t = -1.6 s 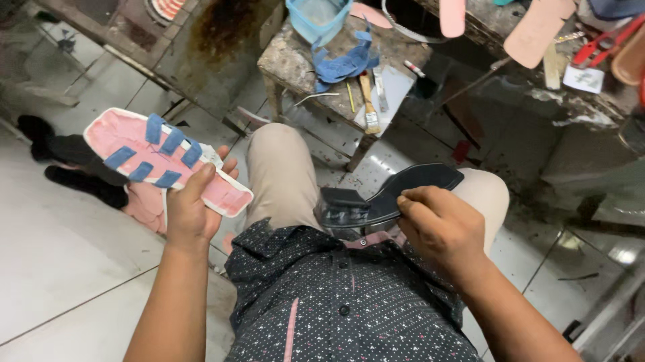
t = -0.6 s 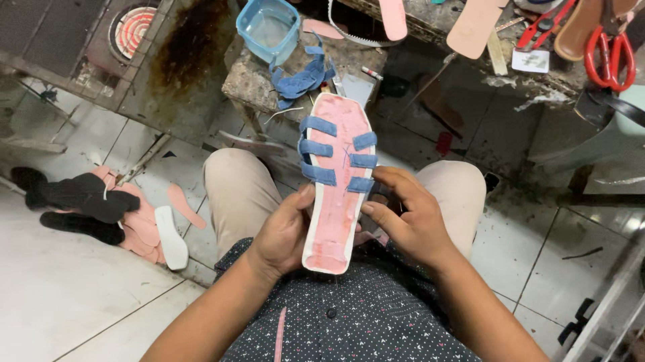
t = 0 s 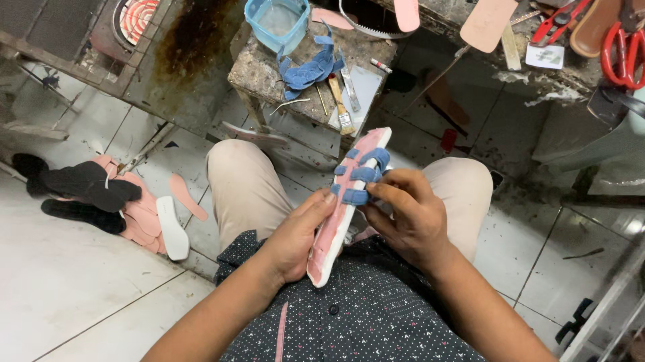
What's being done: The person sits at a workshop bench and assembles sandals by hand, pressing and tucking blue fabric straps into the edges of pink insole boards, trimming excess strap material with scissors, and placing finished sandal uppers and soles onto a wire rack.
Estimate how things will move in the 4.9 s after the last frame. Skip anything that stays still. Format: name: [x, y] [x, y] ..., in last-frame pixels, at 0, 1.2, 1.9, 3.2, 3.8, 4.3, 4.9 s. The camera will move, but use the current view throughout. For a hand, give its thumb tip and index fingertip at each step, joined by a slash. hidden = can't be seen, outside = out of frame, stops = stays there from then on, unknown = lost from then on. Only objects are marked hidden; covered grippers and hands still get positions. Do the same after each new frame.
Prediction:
pink insole board with white edging: [345, 204] [351, 187] [235, 181] [302, 186] [299, 199] [300, 179] [288, 189]
blue denim strap upper: [360, 177] [361, 175] [230, 168] [301, 176] [297, 180] [299, 173] [289, 173]
left hand: [330, 195]/[348, 196] [339, 248]/[299, 156] [252, 200]/[256, 172] [311, 211]/[326, 201] [303, 206]/[319, 206] [311, 205]/[321, 201] [295, 198]/[309, 199]
right hand: [368, 207]/[376, 185] [382, 224]/[374, 207] [407, 194]/[411, 177] [335, 211]/[347, 197] [322, 219]/[338, 212] [322, 213]/[334, 196] [325, 206]/[342, 201]

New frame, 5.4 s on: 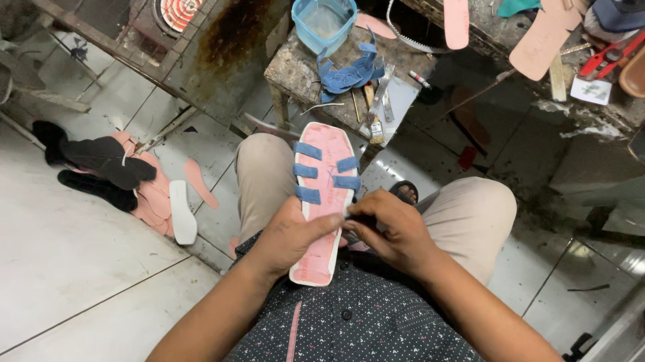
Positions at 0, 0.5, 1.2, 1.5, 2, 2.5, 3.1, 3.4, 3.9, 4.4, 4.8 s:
pink insole board with white edging: [322, 203] [328, 211] [330, 223] [328, 212] [331, 212] [345, 197] [340, 196] [302, 207] [278, 206] [317, 217] [317, 218]
blue denim strap upper: [324, 175] [338, 181] [340, 197] [337, 192] [335, 198] [340, 197] [333, 206] [306, 205] [304, 200] [295, 214] [273, 218]
left hand: [337, 217]/[345, 206] [331, 219]/[343, 215] [338, 250]/[351, 237] [337, 241]/[350, 233] [325, 244]/[344, 233] [332, 226]/[330, 219] [333, 228]/[321, 223] [298, 194]/[281, 171] [264, 169]/[275, 163] [300, 219]/[291, 213] [304, 217]/[296, 219]
right hand: [346, 232]/[351, 214] [358, 233]/[380, 205] [376, 214]/[375, 207] [384, 214]/[379, 206] [393, 213]/[384, 189] [364, 206]/[383, 205] [348, 205]/[363, 204] [323, 202]/[341, 192] [328, 189]/[336, 186] [327, 180]/[323, 168] [310, 168]/[317, 173]

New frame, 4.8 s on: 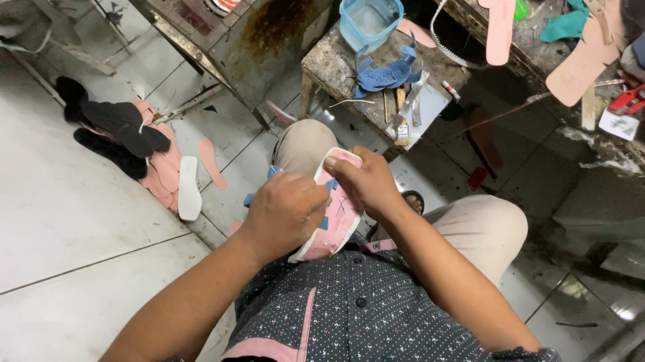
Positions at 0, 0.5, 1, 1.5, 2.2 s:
pink insole board with white edging: [334, 209] [327, 197] [318, 187] [315, 176] hidden
blue denim strap upper: [297, 199] [301, 215] [292, 212] [294, 212] [340, 196]
left hand: [327, 203]/[320, 203] [316, 227]/[294, 211] [326, 226]/[314, 220] [284, 168]/[307, 185] [319, 177]/[336, 180]
right hand: [335, 159]/[340, 166] [326, 152]/[329, 150] [319, 185]/[323, 189] [321, 174]/[311, 163] [369, 176]/[357, 174]

